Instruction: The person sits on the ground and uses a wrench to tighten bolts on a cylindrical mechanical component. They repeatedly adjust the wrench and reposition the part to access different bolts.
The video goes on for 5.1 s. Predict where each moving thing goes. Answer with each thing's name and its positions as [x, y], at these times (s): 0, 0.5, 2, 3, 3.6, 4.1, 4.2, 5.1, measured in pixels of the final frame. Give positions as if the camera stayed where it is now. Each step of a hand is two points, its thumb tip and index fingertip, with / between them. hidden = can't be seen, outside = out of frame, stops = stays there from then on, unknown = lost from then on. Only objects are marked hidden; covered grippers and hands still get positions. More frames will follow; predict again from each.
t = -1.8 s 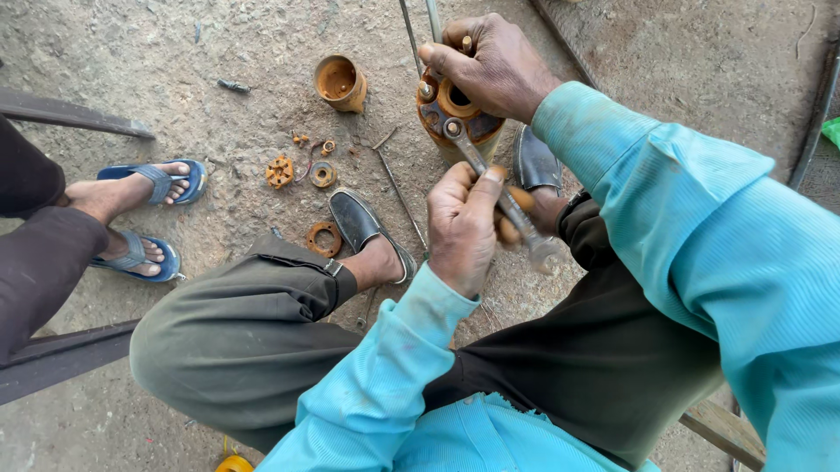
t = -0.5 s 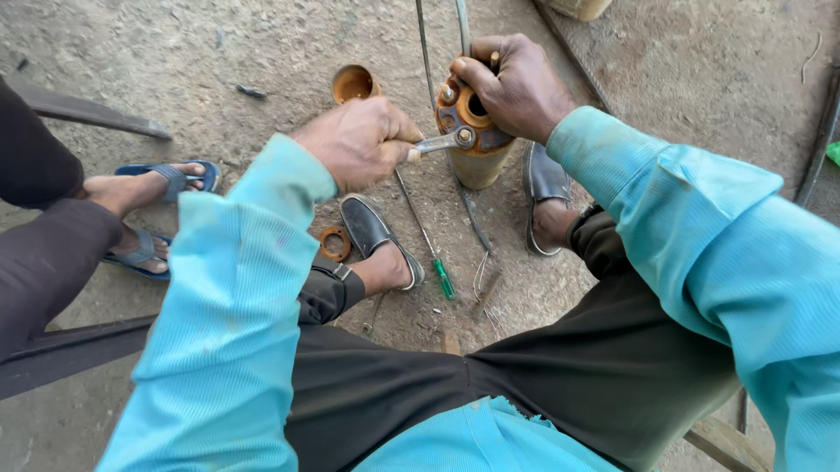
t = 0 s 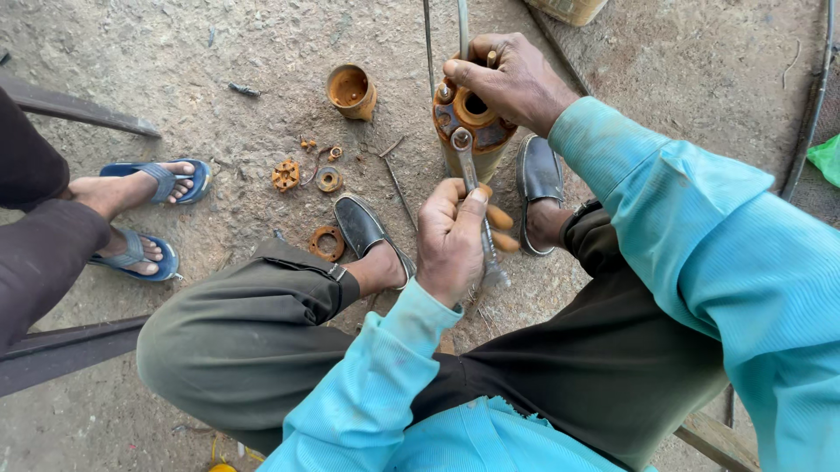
steel combination wrench: [479, 210] [504, 199] [487, 197] [382, 147] [492, 187] [492, 190] [491, 190] [387, 156]
left hand: [480, 190]/[489, 195] [497, 172]/[508, 178] [480, 171]/[492, 175] [398, 150]/[412, 154] [484, 159]/[496, 170] [482, 163]/[498, 171] [483, 161]/[499, 171] [410, 157]/[420, 162]
right hand: [449, 68]/[456, 77] [444, 55]/[459, 73] [440, 57]/[442, 66] [448, 45]/[448, 61] [448, 47]/[444, 63] [445, 50]/[442, 65] [445, 50]/[443, 65] [451, 48]/[450, 67]

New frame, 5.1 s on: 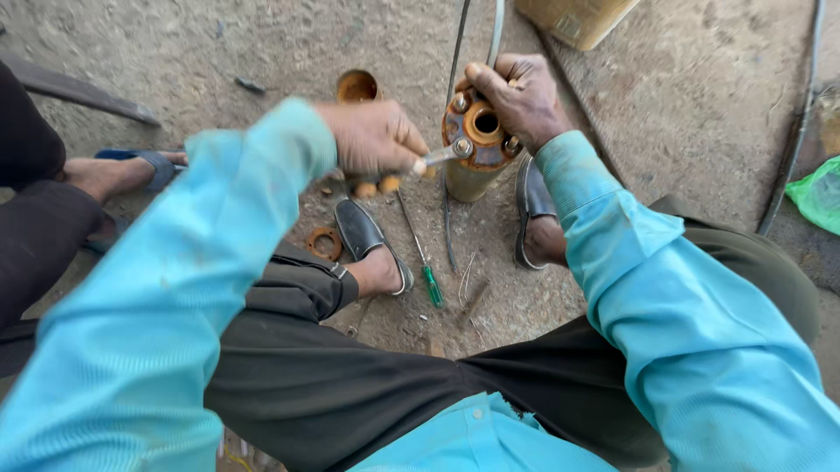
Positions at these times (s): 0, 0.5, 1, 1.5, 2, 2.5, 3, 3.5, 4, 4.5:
steel combination wrench: [400, 168] [462, 216] [502, 203] [501, 208] [496, 206] [495, 209] [480, 221] [382, 156] [455, 209] [486, 210]
left hand: [423, 171]/[431, 176] [466, 192]/[475, 202] [495, 174]/[508, 190] [497, 179]/[508, 192] [494, 179]/[505, 193] [493, 181]/[506, 187] [487, 206]/[508, 214] [405, 166]/[401, 168] [457, 199]/[469, 215] [485, 188]/[501, 195]
right hand: [468, 69]/[465, 86] [481, 86]/[484, 63] [477, 106]/[492, 67] [489, 98]/[492, 74] [487, 100]/[493, 74] [489, 100]/[492, 74] [489, 115]/[495, 83] [483, 117]/[494, 85] [479, 107]/[505, 65] [479, 107]/[499, 73]

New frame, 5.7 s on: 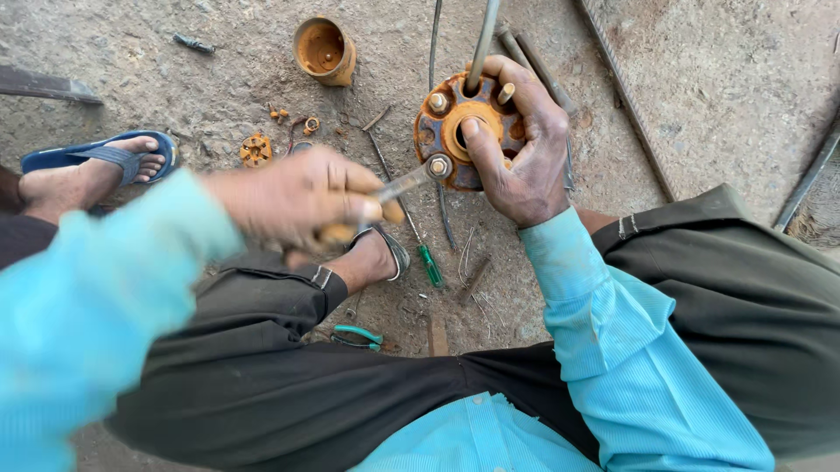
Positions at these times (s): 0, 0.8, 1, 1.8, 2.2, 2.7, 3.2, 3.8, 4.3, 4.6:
steel combination wrench: [361, 210] [442, 223] [462, 217] [474, 228] [423, 241] [417, 216] [307, 222] [286, 271] [305, 281] [318, 274]
rusty cylindrical pump motor: [470, 131] [466, 127] [466, 122] [470, 124] [469, 129] [468, 121] [470, 113] [463, 119] [452, 138] [446, 135]
left hand: [378, 212]/[395, 223] [447, 210]/[467, 219] [463, 197]/[484, 202] [475, 209]/[497, 213] [437, 230]/[445, 250] [431, 201]/[448, 216] [300, 211]/[337, 206] [284, 278]/[321, 277] [308, 295]/[341, 298] [320, 285]/[354, 286]
right hand: [469, 125]/[480, 76] [454, 107]/[481, 36] [452, 95]/[480, 37] [472, 96]/[485, 43] [472, 113]/[482, 70] [468, 91]/[486, 36] [514, 72]/[524, 23] [521, 116]/[511, 80] [493, 121]/[482, 102] [488, 121]/[478, 101]

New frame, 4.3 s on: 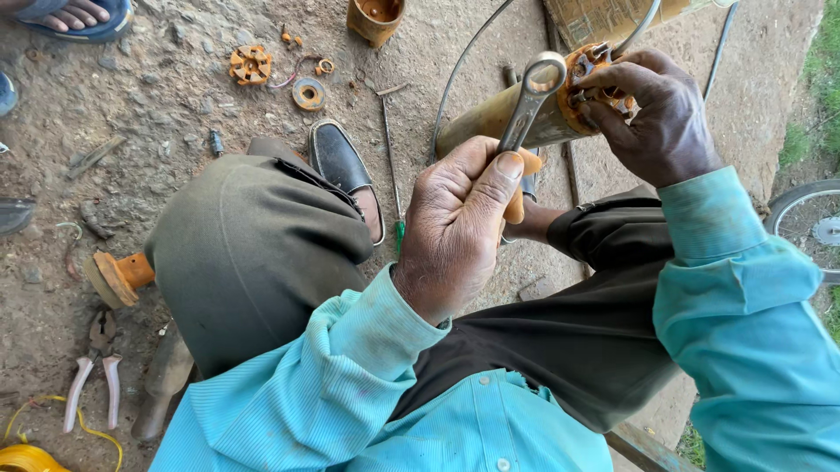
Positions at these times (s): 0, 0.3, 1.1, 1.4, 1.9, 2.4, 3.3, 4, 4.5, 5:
steel combination wrench: [505, 151] [504, 152] [520, 102] [504, 92] [484, 65] [491, 73] [485, 119] [550, 178] [521, 129] [482, 67]
rusty cylindrical pump motor: [545, 110] [542, 106] [549, 106] [559, 106] [570, 102] [570, 104] [568, 108] [552, 106] stops
left hand: [514, 160]/[536, 173] [518, 158]/[535, 172] [548, 96]/[504, 122] [535, 96]/[484, 105] [511, 90]/[478, 76] [507, 100]/[463, 67] [502, 126]/[456, 130] [562, 181]/[570, 185] [534, 148]/[529, 149] [516, 82]/[472, 65]
right hand: [588, 106]/[590, 88] [585, 104]/[588, 86] [602, 73]/[612, 46] [593, 80]/[584, 74] [587, 82]/[578, 87] [591, 80]/[588, 84] [602, 84]/[587, 84] [589, 77]/[579, 78] [633, 93]/[584, 71] [636, 98]/[577, 73]

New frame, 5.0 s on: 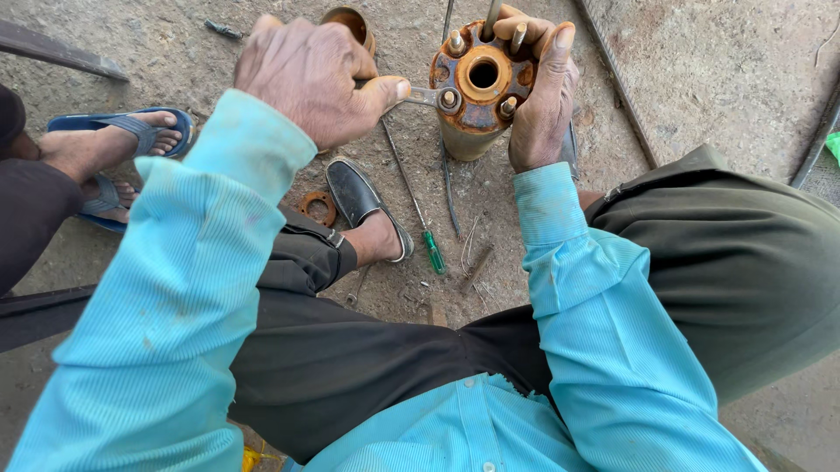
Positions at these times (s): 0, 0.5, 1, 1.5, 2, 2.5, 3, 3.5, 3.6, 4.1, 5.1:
steel combination wrench: [367, 88] [374, 112] [369, 88] [368, 92] [378, 134] [497, 186] [471, 170] [416, 157] [409, 157] [371, 124] [414, 163]
left hand: [404, 88]/[364, 88] [403, 106]/[366, 112] [403, 91]/[369, 88] [404, 93]/[369, 93] [395, 143]/[379, 104] [629, 282]/[624, 275] [474, 153]/[475, 143] [427, 153]/[442, 155] [419, 148]/[433, 153] [390, 121]/[405, 120] [427, 149]/[440, 160]
right hand: [569, 40]/[503, 36] [542, 36]/[503, 37] [528, 36]/[501, 30] [527, 35]/[498, 36] [527, 33]/[499, 37] [519, 40]/[492, 30] [514, 43]/[497, 17] [516, 41]/[499, 18] [516, 42]/[499, 18] [518, 44]/[501, 18] [522, 44]/[505, 21]

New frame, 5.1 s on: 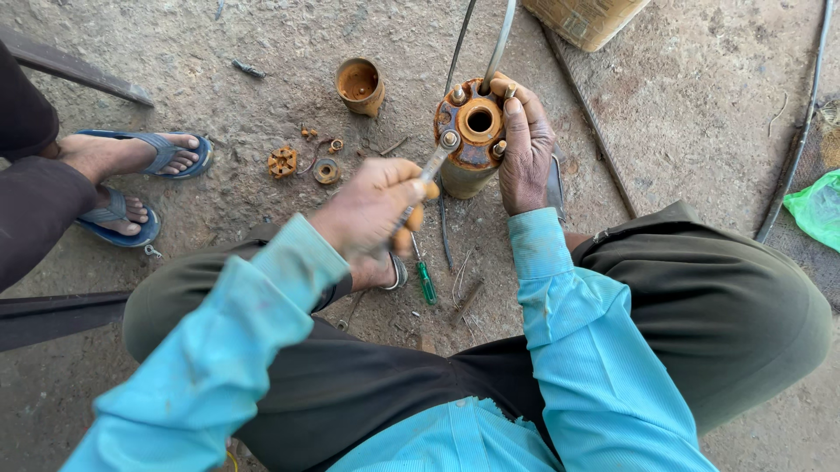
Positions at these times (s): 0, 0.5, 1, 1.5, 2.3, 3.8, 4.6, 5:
steel combination wrench: [415, 194] [547, 167] [372, 128] [401, 87] [495, 186] [273, 178] [283, 168] [289, 167]
rusty cylindrical pump motor: [474, 136] [469, 134] [463, 139] [462, 136] [469, 131] [467, 130] [455, 135] [456, 133]
left hand: [427, 183]/[438, 194] [536, 157]/[558, 151] [395, 123]/[397, 132] [438, 112]/[407, 115] [502, 173]/[521, 182] [271, 168]/[299, 182] [286, 170]/[312, 180] [295, 172]/[316, 184]
right hand: [514, 101]/[499, 82] [510, 102]/[506, 82] [465, 140]/[477, 84] [442, 155]/[458, 123] [468, 142]/[468, 110] [473, 137]/[454, 114] [464, 134]/[447, 121] [463, 134]/[450, 117]

